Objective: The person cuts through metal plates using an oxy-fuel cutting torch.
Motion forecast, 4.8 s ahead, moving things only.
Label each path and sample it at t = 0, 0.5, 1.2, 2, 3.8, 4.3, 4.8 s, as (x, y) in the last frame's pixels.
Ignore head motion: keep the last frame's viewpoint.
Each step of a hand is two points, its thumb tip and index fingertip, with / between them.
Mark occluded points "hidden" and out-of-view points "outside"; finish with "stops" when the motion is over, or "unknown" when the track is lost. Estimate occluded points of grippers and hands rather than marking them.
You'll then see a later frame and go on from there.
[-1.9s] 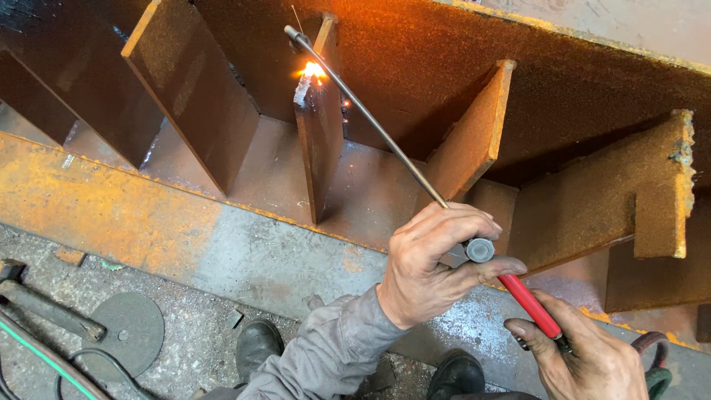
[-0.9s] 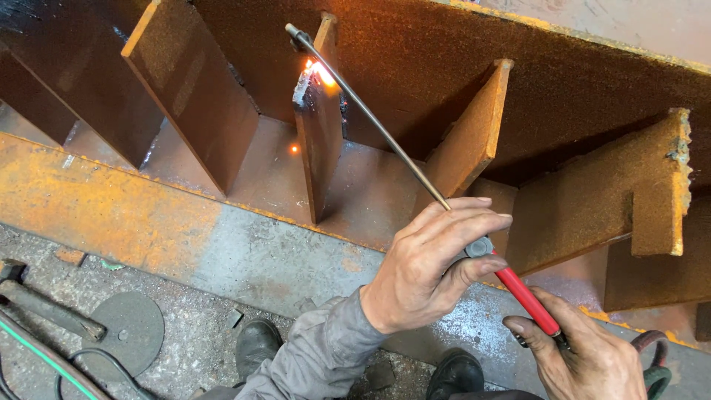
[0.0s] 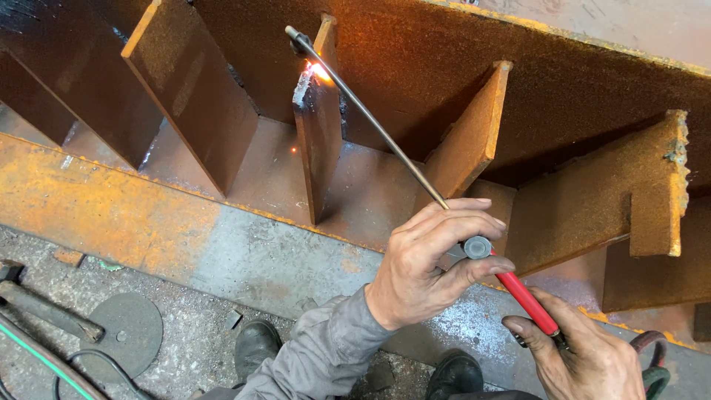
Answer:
oxy-fuel cutting torch with red handle: (432, 190) (432, 189) (433, 192) (432, 190) (545, 159) (549, 329) outside
left hand: (503, 273)/(489, 235) (505, 273)/(490, 233) (508, 278)/(490, 235) (509, 276)/(491, 237) (572, 281)/(568, 255) (490, 359)/(507, 358) outside
right hand: (509, 324)/(529, 288) (507, 322)/(529, 288) (507, 325)/(528, 290) (510, 325)/(530, 289) (657, 329)/(694, 277) outside outside

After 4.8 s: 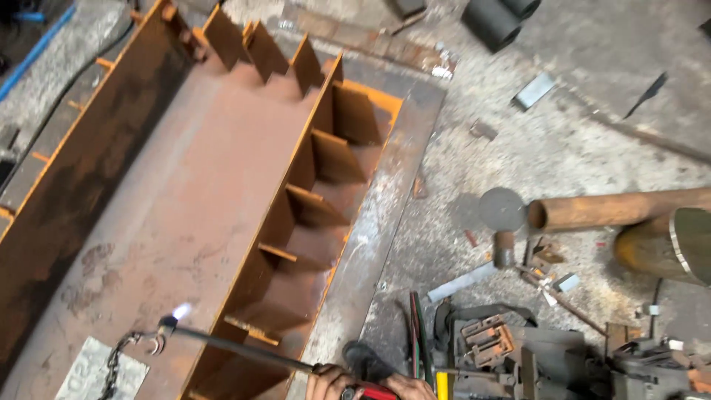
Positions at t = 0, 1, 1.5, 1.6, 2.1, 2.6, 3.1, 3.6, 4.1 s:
oxy-fuel cutting torch with red handle: (298, 366) (310, 249) (263, 266) (259, 270) (311, 304) (230, 340) (167, 348) (169, 336) (170, 332)
left hand: (361, 381)/(347, 379) (373, 294)/(346, 258) (394, 282)/(356, 261) (394, 286)/(355, 265) (377, 370)/(332, 360) (284, 354)/(256, 354) (216, 358)/(186, 362) (211, 358)/(182, 370) (209, 362)/(187, 366)
right hand: (389, 391)/(381, 383) (434, 373)/(440, 337) unknown

